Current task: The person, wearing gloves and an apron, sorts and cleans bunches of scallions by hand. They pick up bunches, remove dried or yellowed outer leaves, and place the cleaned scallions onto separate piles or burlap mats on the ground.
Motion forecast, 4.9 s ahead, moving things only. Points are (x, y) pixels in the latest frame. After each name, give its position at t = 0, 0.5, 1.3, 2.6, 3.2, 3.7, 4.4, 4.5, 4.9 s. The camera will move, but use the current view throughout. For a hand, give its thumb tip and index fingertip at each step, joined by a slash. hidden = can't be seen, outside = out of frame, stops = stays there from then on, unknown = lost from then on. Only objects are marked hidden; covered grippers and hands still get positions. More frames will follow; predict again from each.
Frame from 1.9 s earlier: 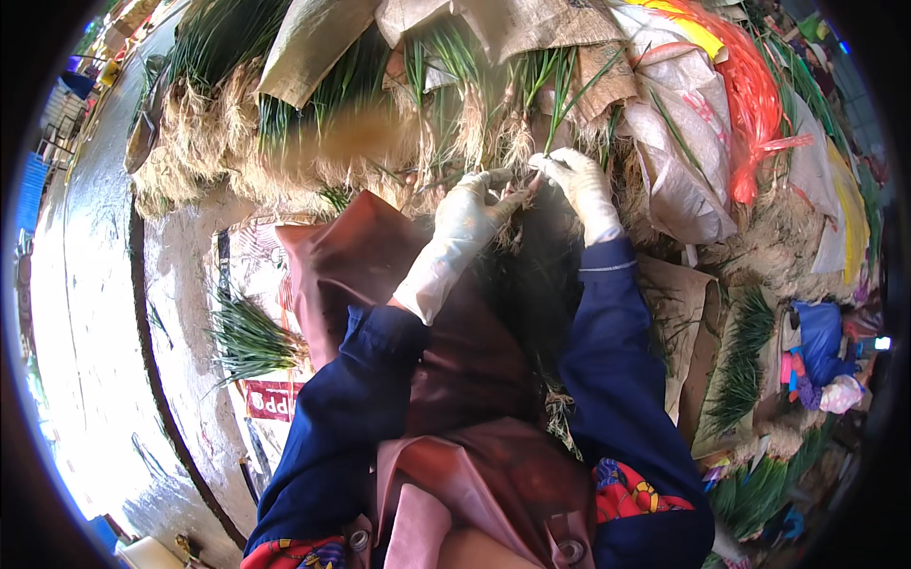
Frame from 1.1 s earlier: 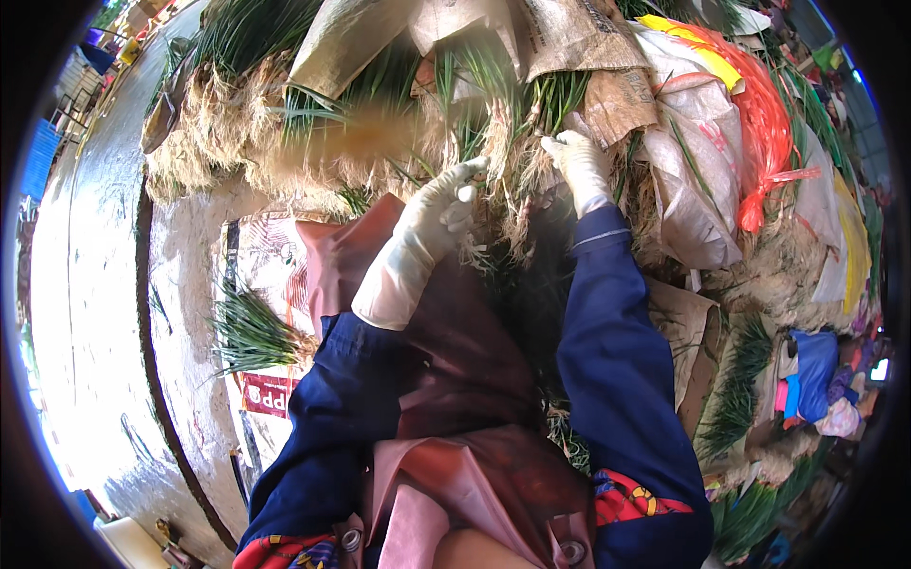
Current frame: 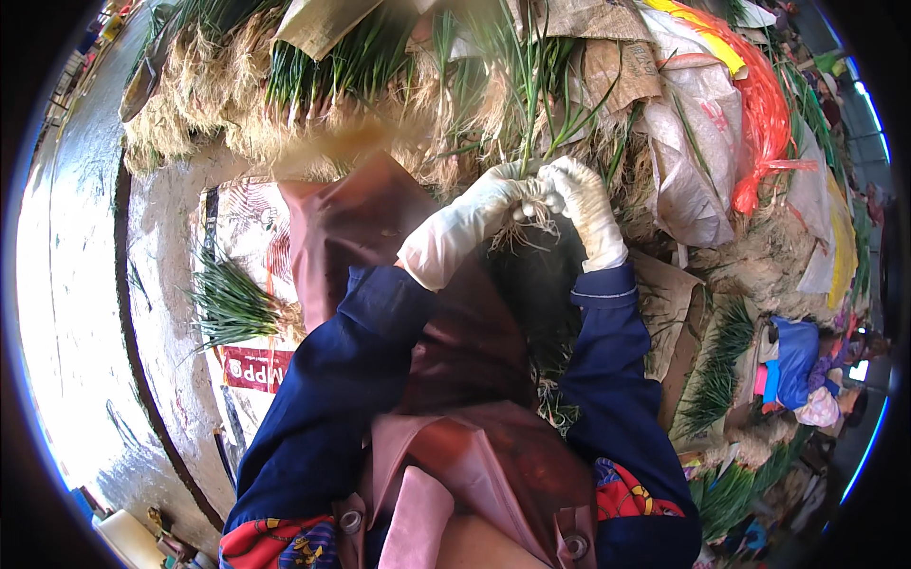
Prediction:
bunch of green scallions: (524, 142) (404, 110) (474, 135) (455, 149) (447, 135) (476, 151) (431, 156) stops
single leafy scallion: hidden hidden hidden hidden (541, 120) (538, 140) (458, 124) hidden hidden
left hand: (544, 187)/(553, 174) (409, 138)/(445, 128) (516, 163)/(518, 168) (446, 197)/(462, 191) (491, 169)/(498, 163) (510, 206)/(522, 204) (448, 191)/(474, 186) (449, 184)/(471, 183) (459, 173)/(468, 164)
right hand: (549, 170)/(543, 175) (586, 163)/(593, 161) (529, 198)/(542, 172) (563, 238)/(571, 234) (539, 144)/(540, 153) (567, 169)/(563, 173) (558, 194)/(570, 199) (530, 179)/(547, 186) (509, 153)/(518, 167)

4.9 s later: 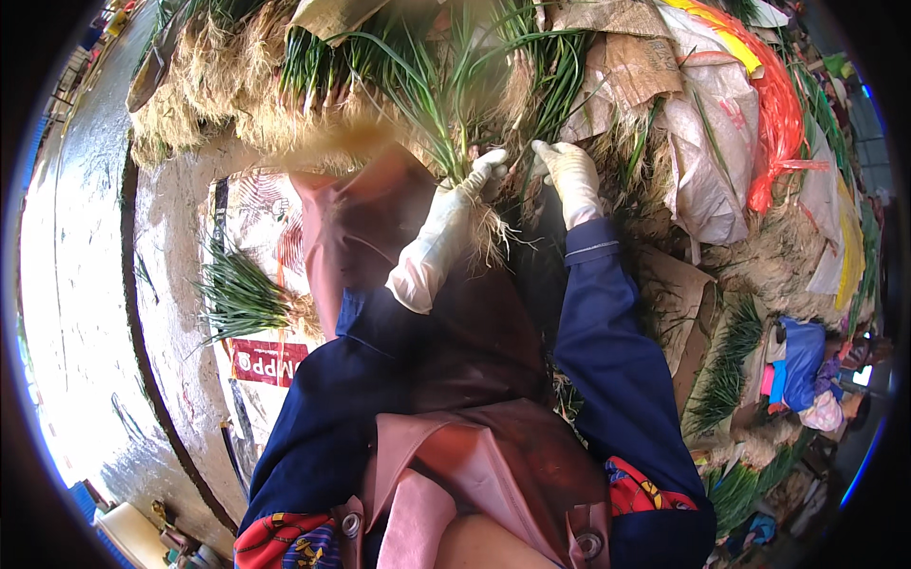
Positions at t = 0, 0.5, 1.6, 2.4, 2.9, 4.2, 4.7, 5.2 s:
bunch of green scallions: (453, 145) (487, 149) (507, 144) (488, 144) (500, 142) (481, 151) (466, 151) (465, 156)
left hand: (485, 163)/(494, 155) (520, 185)/(523, 181) (537, 184)/(539, 184) (513, 184)/(514, 179) (515, 185)/(525, 179) (512, 183)/(524, 177) (493, 182)/(510, 166) (500, 186)/(510, 174)
right hand: (532, 145)/(540, 160) (531, 164)/(537, 174) (559, 184)/(568, 177) (526, 173)/(550, 132) (572, 150)/(564, 141) (569, 214)/(567, 219) (578, 157)/(594, 165) (565, 199)/(556, 190)

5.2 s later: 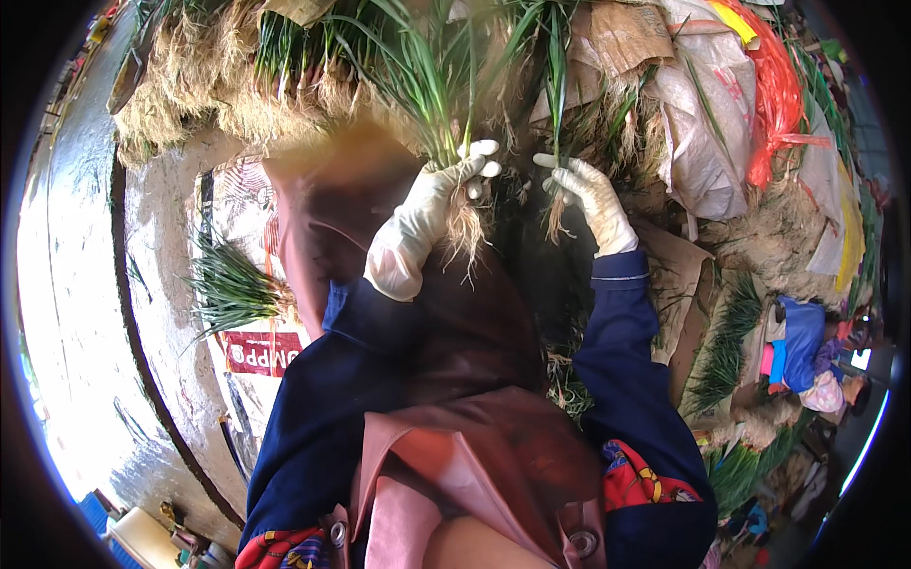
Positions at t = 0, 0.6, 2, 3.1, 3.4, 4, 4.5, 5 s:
bunch of green scallions: (444, 128) (486, 131) (379, 92) (439, 161) (446, 159) (441, 158) (451, 152) (298, 71)
single leafy scallion: (557, 121) (537, 125) hidden hidden hidden hidden hidden hidden
single leafy scallion: hidden hidden hidden (542, 152) (510, 136) (509, 127) (493, 126) hidden
left hand: (482, 158)/(493, 146) (518, 181)/(516, 173) (405, 110)/(430, 105) (485, 208)/(489, 197) (512, 211)/(500, 196) (498, 213)/(490, 192) (493, 213)/(493, 192) (343, 96)/(356, 97)
right hand: (554, 171)/(544, 162) (522, 144)/(520, 137) (554, 270)/(561, 262) (506, 202)/(513, 200) (514, 186)/(501, 189) (500, 185)/(503, 130) (506, 162)/(508, 151) (530, 35)/(547, 42)

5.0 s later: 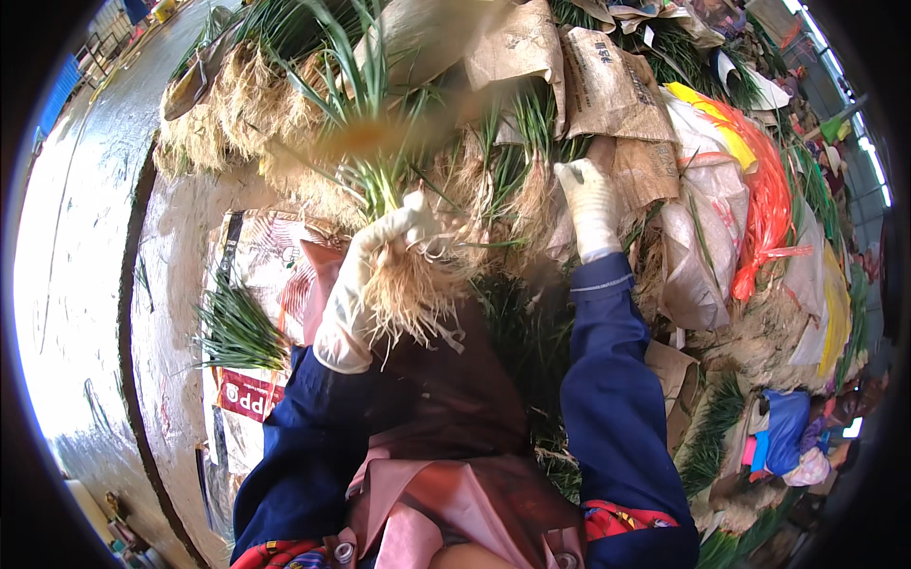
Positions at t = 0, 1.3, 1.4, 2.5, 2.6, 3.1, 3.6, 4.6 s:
bunch of green scallions: (379, 178) (484, 206) (485, 206) (472, 219) (471, 218) (434, 207) (465, 208) (462, 212)
left hand: (414, 214)/(423, 216) (517, 244)/(526, 246) (516, 245)/(526, 245) (504, 264)/(509, 265) (504, 264)/(509, 265) (466, 233)/(483, 227) (494, 239)/(498, 234) (486, 246)/(501, 240)
right hand: (563, 169)/(574, 175) (564, 230)/(557, 226) (584, 229)/(587, 222) (522, 224)/(518, 227) (526, 229)/(522, 233) (588, 271)/(601, 258) (506, 263)/(501, 245) (512, 202)/(491, 212)

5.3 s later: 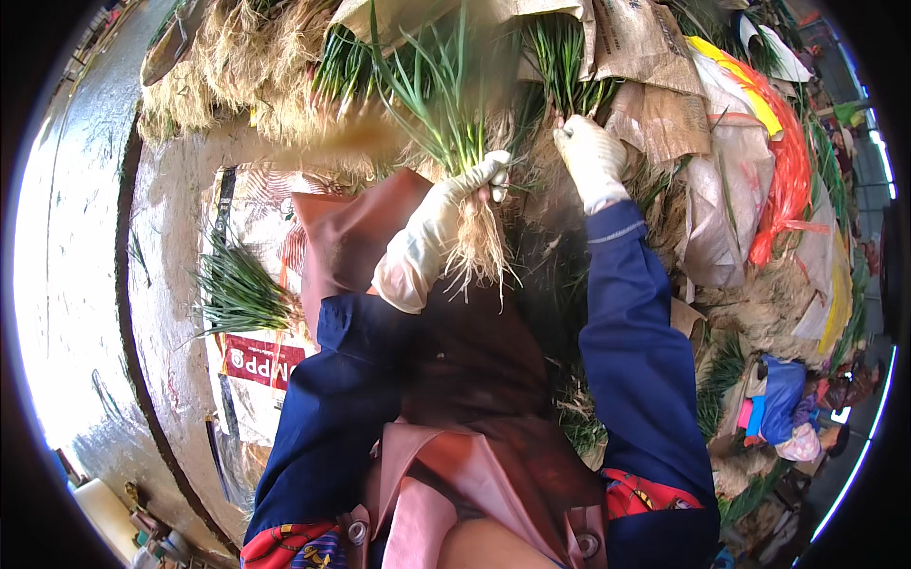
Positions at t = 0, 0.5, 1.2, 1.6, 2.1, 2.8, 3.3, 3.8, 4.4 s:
bunch of green scallions: (458, 139) (466, 146) (462, 142) (464, 150) (460, 146) (465, 147) (440, 141) (470, 143) (479, 148)
left hand: (491, 168)/(508, 164) (507, 176)/(510, 178) (505, 175)/(511, 169) (502, 175)/(507, 174) (500, 184)/(503, 179) (496, 175)/(512, 171) (469, 164)/(485, 155) (502, 177)/(514, 180) (504, 190)/(514, 191)
right hand: (555, 132)/(572, 140) (546, 273)/(555, 263) (554, 105)/(574, 110) (527, 183)/(527, 175) (518, 138)/(502, 150) (516, 129)/(492, 131) (551, 166)/(570, 172) (529, 199)/(520, 204) (529, 155)/(520, 155)

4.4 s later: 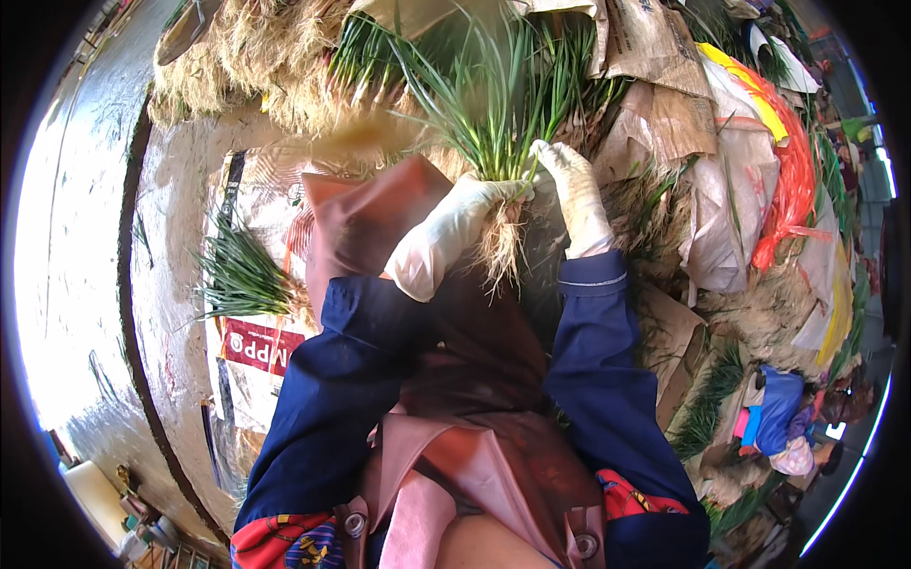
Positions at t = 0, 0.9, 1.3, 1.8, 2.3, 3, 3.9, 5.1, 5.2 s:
bunch of green scallions: (495, 139) (473, 133) (475, 127) (490, 139) (490, 142) (491, 144) (453, 99) (501, 146) (490, 141)
left hand: (518, 181)/(527, 184) (506, 160)/(510, 153) (510, 158)/(520, 154) (521, 173)/(525, 169) (513, 188)/(527, 168) (519, 171)/(526, 172) (471, 128)/(492, 116) (524, 197)/(533, 197) (513, 190)/(522, 190)
right hand: (544, 148)/(535, 149) (553, 224)/(561, 215) (580, 115)/(593, 119) (551, 138)/(533, 145) (568, 197)/(571, 194) (534, 189)/(543, 186) (557, 219)/(576, 222) (622, 190)/(637, 197) (592, 238)/(615, 231)

